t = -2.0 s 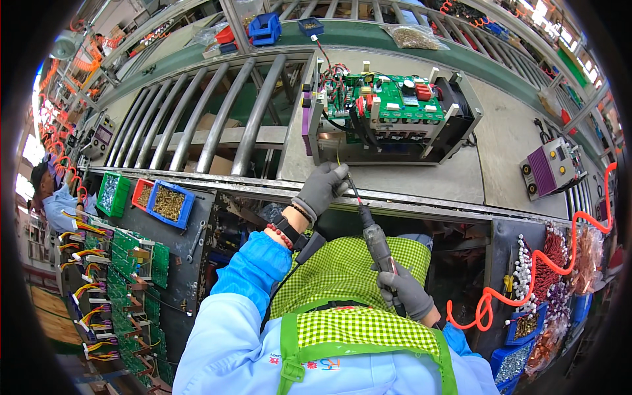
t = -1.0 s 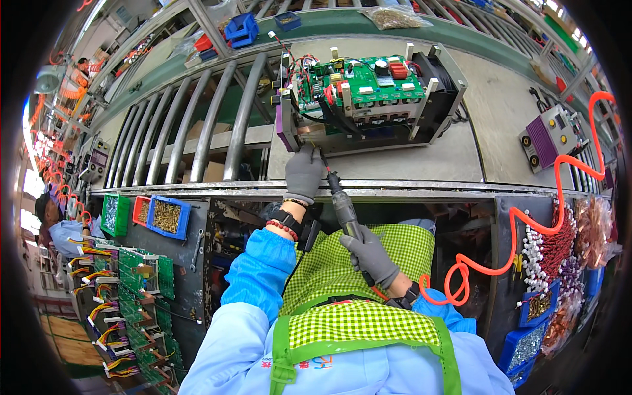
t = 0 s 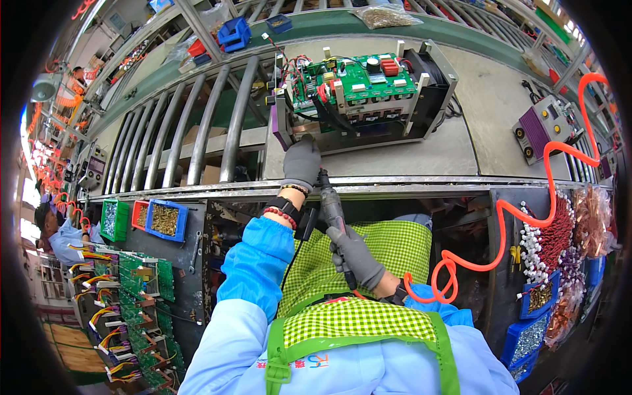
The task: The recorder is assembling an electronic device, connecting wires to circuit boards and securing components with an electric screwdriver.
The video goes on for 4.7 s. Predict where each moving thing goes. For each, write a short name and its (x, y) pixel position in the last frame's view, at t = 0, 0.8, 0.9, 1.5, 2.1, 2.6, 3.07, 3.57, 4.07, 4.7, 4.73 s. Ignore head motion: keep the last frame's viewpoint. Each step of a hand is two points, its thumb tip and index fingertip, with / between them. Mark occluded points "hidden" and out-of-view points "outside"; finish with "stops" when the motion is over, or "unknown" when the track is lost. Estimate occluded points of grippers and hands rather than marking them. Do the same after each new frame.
grey power screwdriver: (333, 213) (332, 211) (334, 214) (358, 227) (480, 204) (469, 201) (482, 202) stops
open welding machine with green circuit board: (362, 98) (362, 98) (362, 98) (362, 98) (367, 99) (376, 100) (433, 99) (483, 103) (483, 104) (469, 103) (469, 103)
left hand: (315, 143)/(312, 143) (316, 143)/(312, 143) (317, 143)/(313, 143) (308, 157)/(305, 150) (299, 158)/(290, 151) (315, 158)/(307, 149) (389, 156)/(378, 154) (467, 151)/(464, 143) (478, 121)/(492, 114) (390, 161)/(404, 149) (386, 159)/(399, 145)
right hand: (331, 230)/(331, 236) (331, 230)/(331, 234) (331, 231)/(332, 235) (363, 262)/(365, 247) (485, 213)/(495, 205) (469, 188)/(474, 178) (452, 225)/(460, 213) (540, 243)/(539, 237) (549, 202)/(549, 199) (500, 287)/(502, 279) (497, 290)/(499, 284)

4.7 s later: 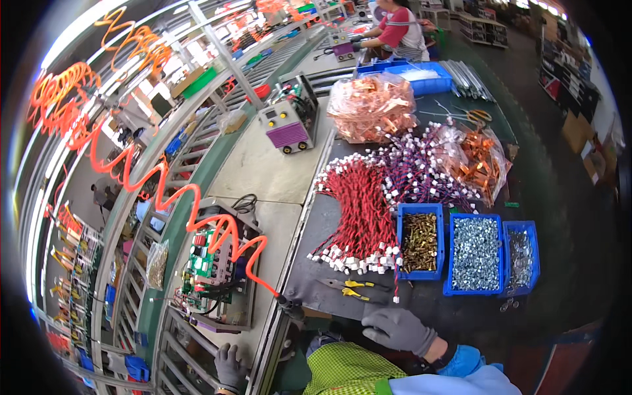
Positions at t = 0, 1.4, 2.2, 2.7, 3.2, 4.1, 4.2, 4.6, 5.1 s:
left hand: (243, 364)/(234, 352) (263, 321)/(267, 328) outside/(274, 389) outside outside outside outside outside outside
right hand: (365, 337)/(364, 326) (393, 335)/(388, 327) (253, 378)/(248, 386) outside outside unknown

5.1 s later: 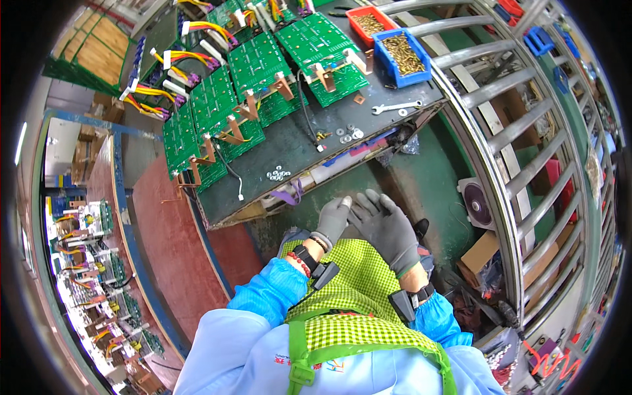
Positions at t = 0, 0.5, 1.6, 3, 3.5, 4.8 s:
grey work glove: hidden (339, 247) (255, 179) (270, 182) (252, 173) (240, 180)
lidded cardboard box: hidden hidden hidden (344, 188) (352, 205) (339, 208)
left hand: (350, 195)/(353, 204) (314, 209)/(317, 209) (244, 178)/(235, 163) (259, 171)/(255, 159) (250, 173)/(242, 155) (232, 178)/(220, 160)
right hand: (388, 196)/(372, 191) (346, 241)/(334, 232) (358, 192)/(357, 188) (356, 196)/(355, 196) (370, 233)/(374, 219) (363, 207)/(364, 202)

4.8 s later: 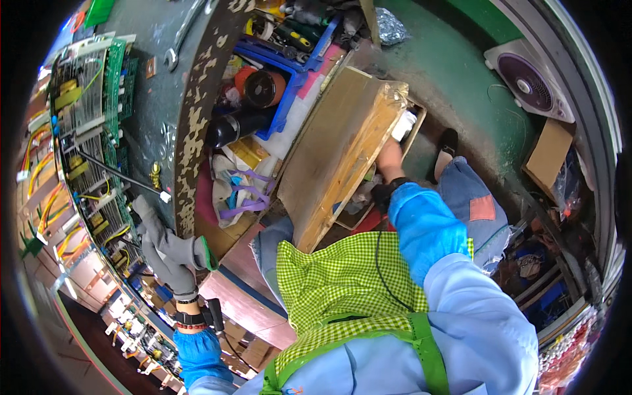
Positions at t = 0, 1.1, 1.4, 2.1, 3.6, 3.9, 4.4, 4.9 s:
grey work glove: (176, 244) (176, 235) (180, 222) (191, 215) (175, 238) stops
lidded cardboard box: (344, 158) (347, 158) (342, 158) (342, 158) (342, 158) (342, 158) (356, 149) (342, 156)
clear plastic bag: (403, 125) (405, 138) (444, 114) (409, 137) (199, 264) (202, 246) (197, 267) (196, 266)
clear plastic bag: hidden hidden hidden hidden (441, 129) (427, 140) (427, 150) hidden
left hand: (159, 260)/(145, 243) (164, 248)/(152, 228) (165, 239)/(155, 222) (163, 234)/(151, 221) (164, 267)/(158, 258) (170, 240)/(165, 232) (166, 250)/(164, 240) (164, 250)/(162, 242)
right hand: (371, 145)/(370, 137) (431, 124)/(425, 125) (467, 112)/(453, 111) (425, 117)/(411, 115) (461, 122)/(464, 119) (436, 130)/(437, 134) (435, 137)/(422, 134) (378, 125)/(369, 122)

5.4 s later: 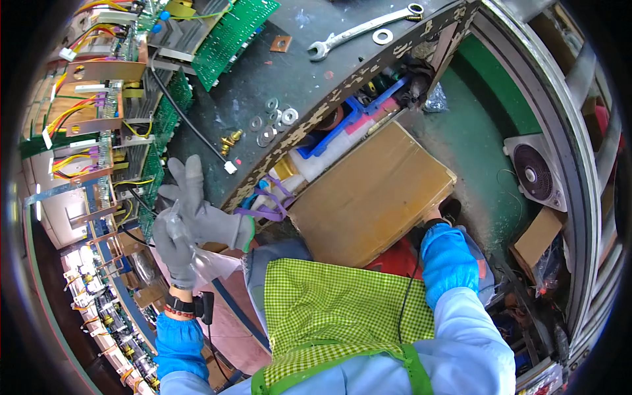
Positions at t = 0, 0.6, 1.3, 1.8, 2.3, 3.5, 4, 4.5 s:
lidded cardboard box: (370, 196) (373, 197) (369, 196) (344, 185) hidden hidden hidden hidden
clear plastic bag: (202, 259) (203, 261) (210, 255) (205, 254) (216, 242) (218, 238) (185, 274) (104, 339)
left hand: (175, 229)/(171, 213) (177, 222)/(178, 207) (177, 228)/(176, 210) (177, 229)/(178, 215) (185, 224)/(181, 213) (201, 223)/(192, 213) (162, 280)/(155, 271) (108, 332)/(99, 316)
right hand: (417, 185)/(410, 182) (437, 202)/(433, 199) (413, 208)/(412, 214) (376, 162)/(363, 170) (354, 222)/(354, 224) (395, 222)/(400, 212) (446, 213)/(449, 196) (326, 301)/(311, 264)

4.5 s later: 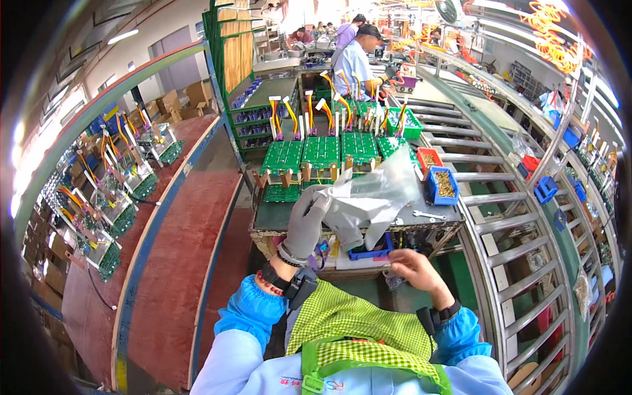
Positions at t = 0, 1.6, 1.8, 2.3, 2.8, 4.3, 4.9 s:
clear plastic bag: (370, 200) (386, 261) (379, 272) (386, 273) (375, 259) (417, 289) (418, 295)
left hand: (325, 196)/(331, 190) (377, 255)/(379, 250) (373, 262)/(377, 266) (369, 253)/(370, 244) (383, 273)/(386, 277) (410, 310)/(412, 306) (407, 298)/(405, 294)
right hand: (393, 267)/(391, 257) (404, 261)/(404, 242) (400, 266)/(401, 238) (393, 263)/(403, 262) (383, 277)/(391, 276) (427, 292)/(426, 283) (528, 217)/(553, 203)

